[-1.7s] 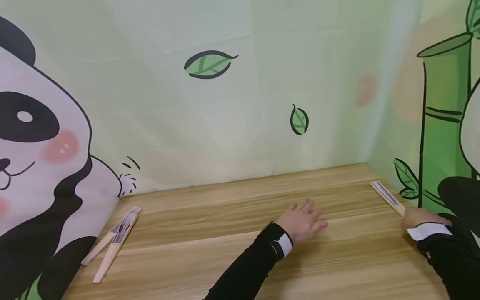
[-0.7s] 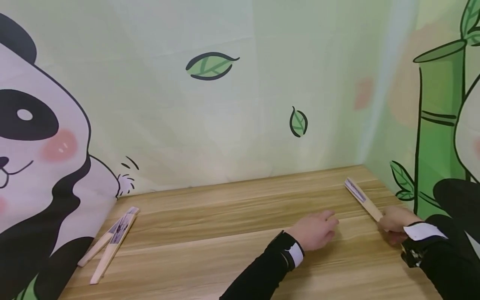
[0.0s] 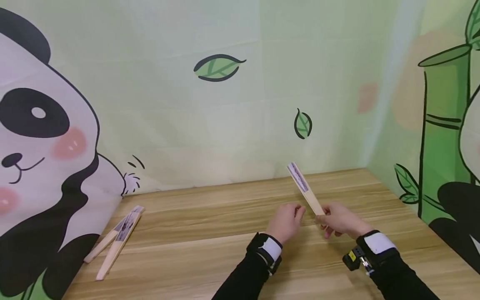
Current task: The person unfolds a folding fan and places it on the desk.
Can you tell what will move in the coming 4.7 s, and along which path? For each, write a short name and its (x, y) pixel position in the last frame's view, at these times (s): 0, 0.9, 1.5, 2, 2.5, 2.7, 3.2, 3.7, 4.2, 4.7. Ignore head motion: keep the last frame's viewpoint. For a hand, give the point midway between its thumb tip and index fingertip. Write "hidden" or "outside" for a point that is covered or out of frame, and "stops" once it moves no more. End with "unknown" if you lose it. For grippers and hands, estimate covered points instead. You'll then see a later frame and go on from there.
white folding fan with faint red floral print: (309, 195) (249, 189) (241, 194) (240, 192) (237, 192) (238, 191) (237, 190) (237, 187) (239, 184) (240, 181)
left hand: (297, 206) (246, 186) (238, 191) (236, 193) (233, 193) stops
right hand: (307, 215) (249, 210) (237, 199) (236, 195) (234, 194) (234, 194) (234, 193) (236, 191) (241, 189) (244, 186)

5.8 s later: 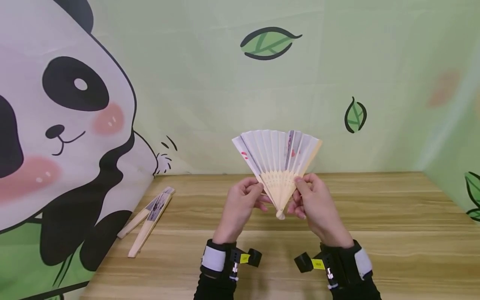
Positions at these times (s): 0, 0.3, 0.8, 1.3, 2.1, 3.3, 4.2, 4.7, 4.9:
white folding fan with faint red floral print: (278, 169) (278, 168) (278, 162) (278, 158) (279, 154) (278, 152) (278, 151) (283, 155) (288, 158)
left hand: (261, 180) (260, 180) (256, 179) (254, 178) (254, 174) (251, 173) (250, 173) (255, 174) (259, 175)
right hand: (289, 178) (289, 176) (294, 176) (295, 174) (299, 172) (299, 170) (301, 171) (306, 172) (312, 173)

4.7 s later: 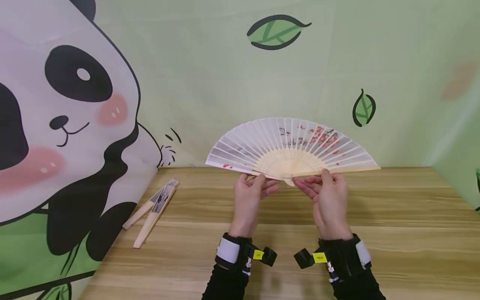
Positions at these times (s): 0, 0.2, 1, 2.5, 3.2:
white folding fan with faint red floral print: (289, 149) (294, 152) (355, 164) (395, 195) (394, 196)
left hand: (261, 168) (264, 169) (284, 184) (326, 201) (324, 199)
right hand: (313, 167) (319, 167) (376, 173) (406, 209) (422, 208)

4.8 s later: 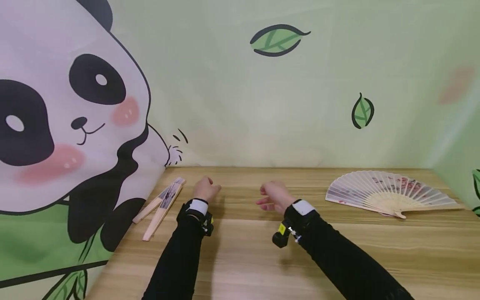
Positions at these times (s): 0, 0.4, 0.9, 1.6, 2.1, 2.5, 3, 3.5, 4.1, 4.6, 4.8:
folding fan with birds and red blossoms: (163, 209) (163, 209) (163, 208) (162, 209) (162, 209) (175, 203) (220, 190) (261, 186) (289, 181) (296, 180) (297, 178)
left hand: (216, 183) (186, 193) (168, 200) (162, 207) (161, 209) (175, 203) (219, 189) (257, 185) (280, 176) (287, 176) (286, 176)
right hand: (259, 185) (223, 193) (200, 205) (192, 211) (192, 212) (195, 212) (226, 190) (255, 181) (281, 173) (290, 174) (293, 173)

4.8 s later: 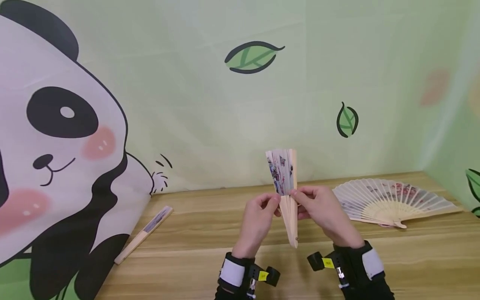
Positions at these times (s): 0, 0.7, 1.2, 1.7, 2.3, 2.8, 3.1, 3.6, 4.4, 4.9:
folding fan with birds and red blossoms: (287, 196) (286, 194) (286, 192) (286, 188) (287, 181) (285, 179) (285, 176) (283, 171) (279, 165) (281, 162)
left hand: (275, 193) (270, 193) (268, 192) (265, 190) (262, 188) (259, 187) (257, 185) (252, 183) (245, 182) (246, 182)
right hand: (282, 190) (288, 194) (291, 194) (293, 191) (300, 183) (300, 182) (302, 182) (304, 179) (302, 177) (307, 174)

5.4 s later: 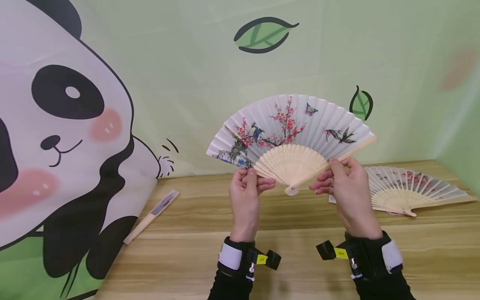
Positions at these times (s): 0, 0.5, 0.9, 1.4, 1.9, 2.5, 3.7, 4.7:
folding fan with birds and red blossoms: (290, 142) (290, 140) (292, 139) (292, 136) (290, 143) (287, 164) (280, 197) (276, 202)
left hand: (251, 169) (249, 168) (250, 166) (250, 170) (249, 173) (241, 177) (225, 202) (221, 210)
right hand: (321, 160) (322, 159) (324, 160) (327, 159) (324, 161) (317, 170) (300, 194) (301, 194)

